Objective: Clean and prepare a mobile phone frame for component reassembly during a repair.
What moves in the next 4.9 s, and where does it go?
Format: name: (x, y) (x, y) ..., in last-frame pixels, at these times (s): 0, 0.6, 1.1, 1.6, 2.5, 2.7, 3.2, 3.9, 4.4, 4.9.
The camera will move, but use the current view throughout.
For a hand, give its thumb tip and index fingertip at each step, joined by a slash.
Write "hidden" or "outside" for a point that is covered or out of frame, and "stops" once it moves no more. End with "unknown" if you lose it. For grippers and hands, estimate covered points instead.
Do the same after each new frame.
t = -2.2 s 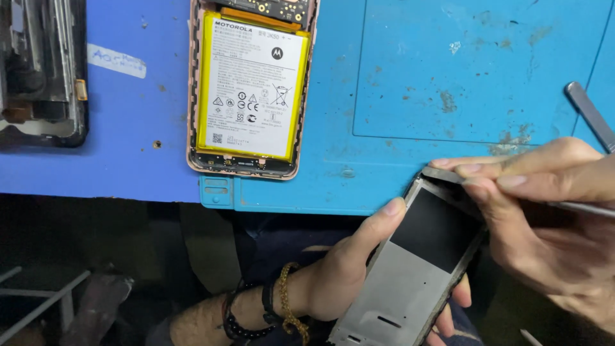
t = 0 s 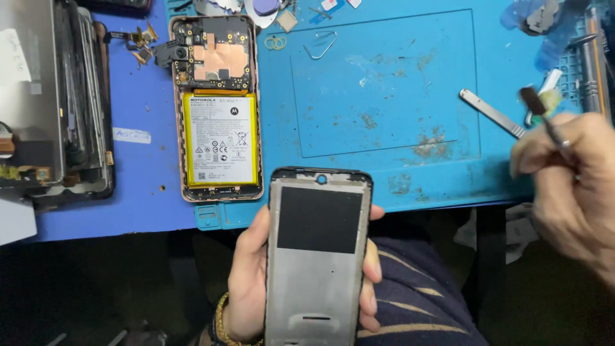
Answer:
phone mid-frame with grey metal plate: (318, 259) (272, 256) (266, 274) (171, 272) (181, 278) (183, 275) (222, 262) (278, 249) (315, 202) (324, 151)
thin metal spatula pry tool: (555, 136) (596, 109) (574, 109) stops
crumpled off-white cleaning cloth: hidden hidden outside (494, 165) (350, 124) outside (536, 224) (560, 324) outside outside
left hand: (264, 199)/(376, 207) (188, 206)/(319, 178) (189, 212)/(326, 193) (61, 219)/(228, 175) (83, 234)/(232, 194) (86, 230)/(237, 189) (141, 212)/(277, 184) (197, 183)/(333, 162) (224, 140)/(352, 93) (233, 113)/(306, 34)
right hand: (580, 161)/(560, 164) (580, 130)/(609, 117) outside (604, 185)/(581, 141) (372, 162)/(334, 116) (566, 336)/(515, 325) (536, 223)/(498, 203) (544, 320)/(494, 314) outside (392, 287)/(438, 213)

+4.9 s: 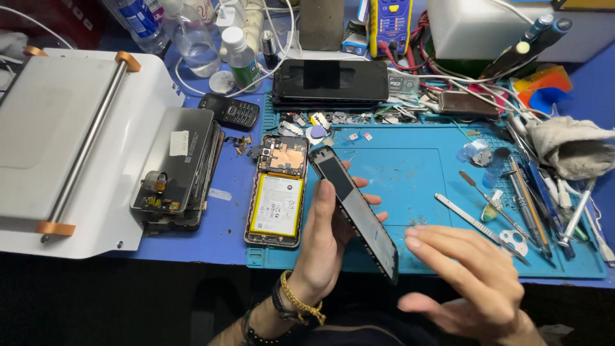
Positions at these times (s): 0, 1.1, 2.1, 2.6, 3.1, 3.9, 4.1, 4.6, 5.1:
phone mid-frame with grey metal plate: (356, 213) (377, 178) (372, 183) (371, 183) (370, 183) (359, 199) (355, 199) stops
left hand: (319, 184)/(347, 163) (369, 209)/(335, 153) (366, 211)/(347, 176) (364, 210)/(347, 175) (364, 210)/(347, 175) (357, 196)/(345, 157) (350, 190)/(342, 151) (358, 196)/(343, 153) (356, 194)/(344, 153)
right hand: (398, 296)/(415, 236) (433, 216)/(431, 197) (429, 216)/(426, 200) (428, 217)/(426, 201) (428, 218)/(426, 201) (406, 250)/(403, 240) (390, 252)/(390, 253) (386, 258)/(387, 260) (386, 258)/(386, 259)

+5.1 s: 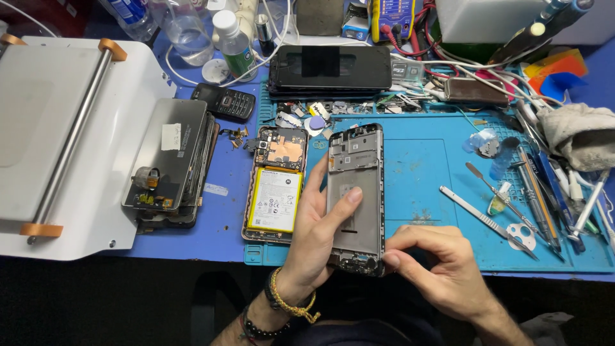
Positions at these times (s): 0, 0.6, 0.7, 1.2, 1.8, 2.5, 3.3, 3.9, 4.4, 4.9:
phone mid-frame with grey metal plate: (357, 200) (350, 193) (349, 193) (348, 189) (412, 221) (405, 221) (395, 226) (397, 233) (399, 239) (400, 238)
thin metal spatula pry tool: (503, 197) (503, 197) (503, 197) (503, 197) (503, 197) (503, 197) (503, 197) (503, 197) (523, 203) (580, 219)
left hand: (357, 191)/(345, 148) (355, 190)/(336, 150) (356, 191)/(337, 150) (357, 193)/(317, 146) (364, 219)/(310, 168) (386, 227)/(379, 210) (379, 224)/(369, 211) (375, 230)/(368, 218) (381, 233)/(372, 223) (385, 231)/(376, 217)
right hand: (389, 256)/(389, 258) (386, 250)/(382, 247) (388, 252)/(384, 248) (395, 253)/(393, 248) (484, 225)/(477, 213) (531, 213)/(530, 198) (499, 232)/(504, 215) (522, 212)/(526, 198) (522, 218)/(527, 206) (544, 207)/(525, 212)

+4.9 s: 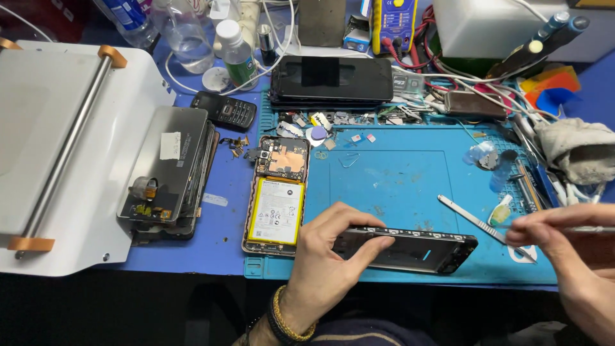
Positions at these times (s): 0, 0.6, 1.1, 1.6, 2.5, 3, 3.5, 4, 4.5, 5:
phone mid-frame with grey metal plate: (404, 250) (407, 248) (395, 247) (397, 244) (393, 247) (392, 247) (391, 249) (392, 252) (397, 250) (400, 250)
thin metal spatula pry tool: (581, 230) (557, 245) (539, 254) (527, 254) (504, 258) (500, 255) (493, 258) (500, 257) (566, 258) (545, 262)
left hand: (388, 242)/(380, 227) (387, 241)/(380, 229) (376, 241)/(367, 233) (379, 240)/(367, 233) (381, 242)/(370, 235) stops
right hand: (546, 216)/(526, 220) (515, 237)/(529, 225) (517, 250)/(516, 251) (522, 251)/(514, 252) (496, 251)/(488, 255) (491, 256)/(486, 259) (479, 247)/(468, 249) (478, 257)/(474, 257) (583, 265)/(561, 259) (527, 251)/(518, 252)

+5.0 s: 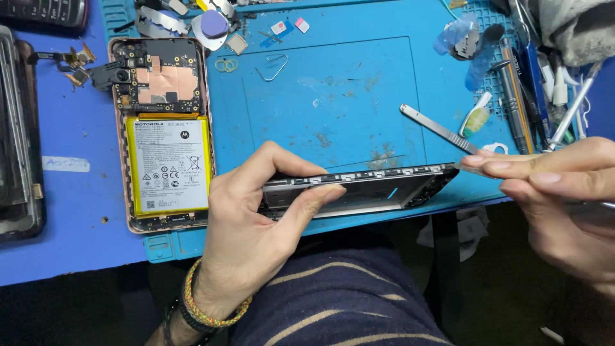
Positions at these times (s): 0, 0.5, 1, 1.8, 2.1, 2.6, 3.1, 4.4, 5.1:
phone mid-frame with grey metal plate: (357, 190) (359, 193) (356, 195) (356, 195) (355, 194) (355, 197) (358, 203) (350, 208) (351, 212)
thin metal spatula pry tool: (562, 194) (555, 195) (553, 189) (545, 197) (544, 198) (526, 199) (538, 199) (533, 189) (535, 209)
left hand: (334, 190)/(318, 181) (337, 190)/(320, 183) (337, 192)/(318, 185) (336, 193)/(316, 186) (337, 193)/(317, 187) (338, 193)/(318, 186) (343, 199)/(319, 191) (343, 198)/(317, 183) (343, 203)/(319, 188)
right hand: (517, 169)/(507, 171) (505, 169)/(491, 172) (506, 167)/(494, 169) (506, 168)/(503, 167) (490, 171)/(481, 173) (475, 168)/(472, 173) (468, 174)/(476, 171) (400, 192)/(411, 180) (395, 205)/(414, 199)

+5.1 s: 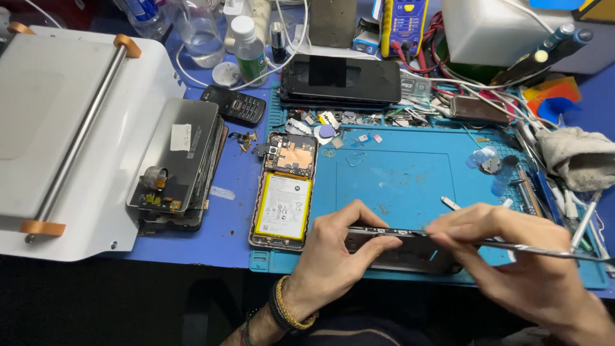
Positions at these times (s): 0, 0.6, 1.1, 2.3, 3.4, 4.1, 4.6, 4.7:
phone mid-frame with grey metal plate: (402, 250) (407, 253) (409, 246) (416, 251) (413, 255) (408, 251) (421, 253) (423, 254)
thin metal spatula pry tool: (519, 248) (534, 259) (539, 270) (505, 273) (484, 274) (475, 264) (506, 255) (507, 255)
left hand: (396, 242)/(381, 232) (398, 243)/(382, 235) (401, 250)/(385, 217) (396, 253)/(379, 228) (402, 251)/(382, 229) stops
right hand: (431, 246)/(442, 238) (462, 248)/(477, 241) (466, 249)/(480, 239) (443, 253)/(449, 247) (429, 252)/(431, 242) (416, 247)/(424, 239) (434, 247)/(445, 236) (447, 241)/(456, 232)

